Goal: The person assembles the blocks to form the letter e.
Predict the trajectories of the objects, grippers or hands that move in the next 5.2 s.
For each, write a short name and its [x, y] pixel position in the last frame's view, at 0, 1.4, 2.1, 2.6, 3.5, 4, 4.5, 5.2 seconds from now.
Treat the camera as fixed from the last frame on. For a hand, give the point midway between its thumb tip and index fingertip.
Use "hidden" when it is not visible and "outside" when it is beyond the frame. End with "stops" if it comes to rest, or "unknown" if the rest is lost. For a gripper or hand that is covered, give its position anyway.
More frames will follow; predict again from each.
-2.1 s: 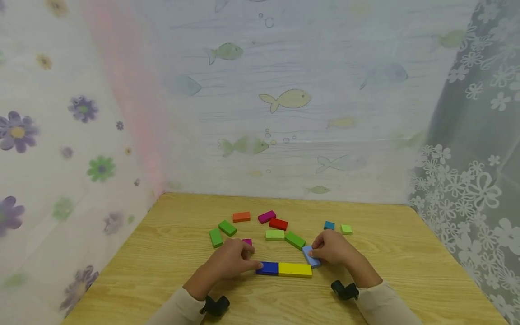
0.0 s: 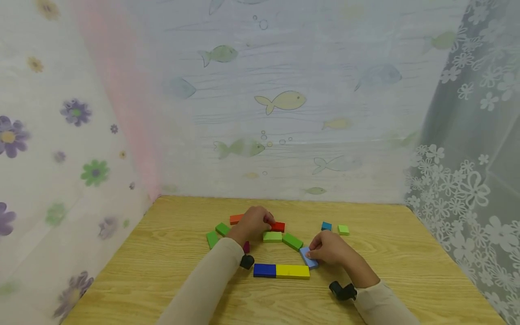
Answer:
red rectangular block: [277, 227] [266, 222] [265, 240] [261, 246] stops
left hand: [271, 226] [260, 226] [261, 243] [257, 251] [253, 253] stops

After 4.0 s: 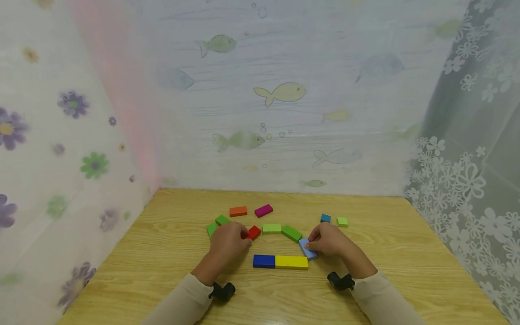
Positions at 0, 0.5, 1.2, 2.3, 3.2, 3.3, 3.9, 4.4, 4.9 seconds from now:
left hand: [248, 238] [249, 240] [249, 239] [249, 239] [261, 213] [262, 212] [261, 212] [259, 212] [254, 212]

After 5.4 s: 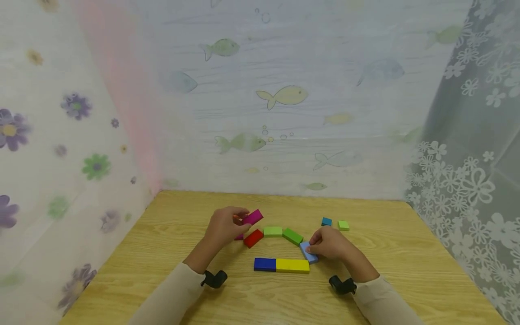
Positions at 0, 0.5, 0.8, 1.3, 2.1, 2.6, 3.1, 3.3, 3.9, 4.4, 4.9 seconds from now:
long magenta block: [253, 218] [245, 227] [242, 232] [240, 243] [242, 253] stops
left hand: [248, 219] [241, 229] [240, 237] [237, 252] [234, 262] [240, 263] [240, 260] [239, 258] [240, 256] [238, 242] [235, 229]

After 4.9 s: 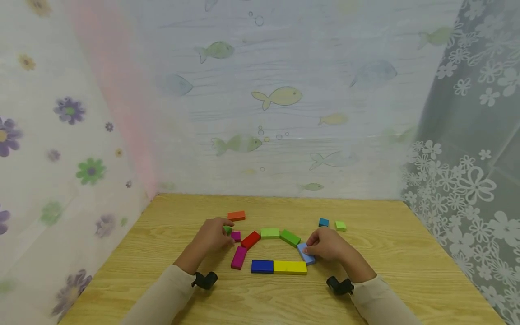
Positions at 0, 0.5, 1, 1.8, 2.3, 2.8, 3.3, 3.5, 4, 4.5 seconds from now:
small magenta square block: [236, 237] [236, 237] [234, 237] [239, 246] [244, 255] [246, 259] stops
left hand: [233, 234] [233, 237] [232, 238] [237, 248] [241, 256] [243, 260] [241, 260] stops

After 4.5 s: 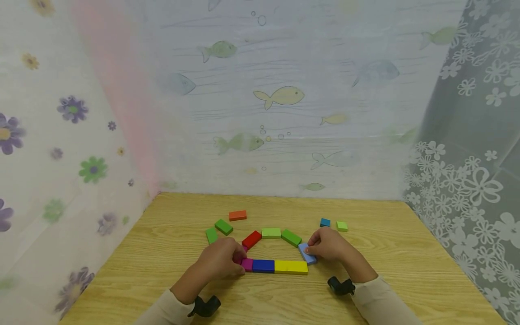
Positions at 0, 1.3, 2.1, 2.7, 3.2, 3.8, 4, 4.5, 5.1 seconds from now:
green rectangular block: [212, 236] [212, 236] [212, 236] [213, 236] [214, 241] [224, 256] [226, 258] [228, 273] [229, 279]
left hand: [244, 267] [233, 246] [213, 235] [213, 237] [215, 243] [224, 257] [225, 262] [225, 275] [225, 281]

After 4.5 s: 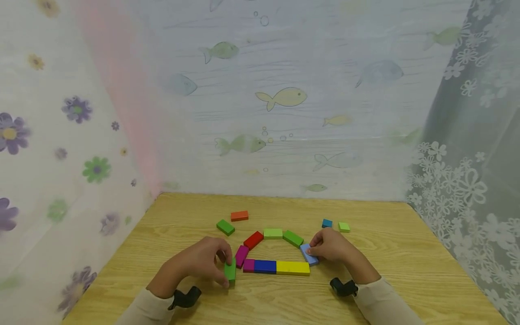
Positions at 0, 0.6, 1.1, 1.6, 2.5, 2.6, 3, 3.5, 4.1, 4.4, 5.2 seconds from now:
left hand: [227, 274] [227, 280] [226, 281] [221, 275] [228, 278] [228, 278] [229, 278] [228, 276] [224, 236] [221, 225] [224, 227]

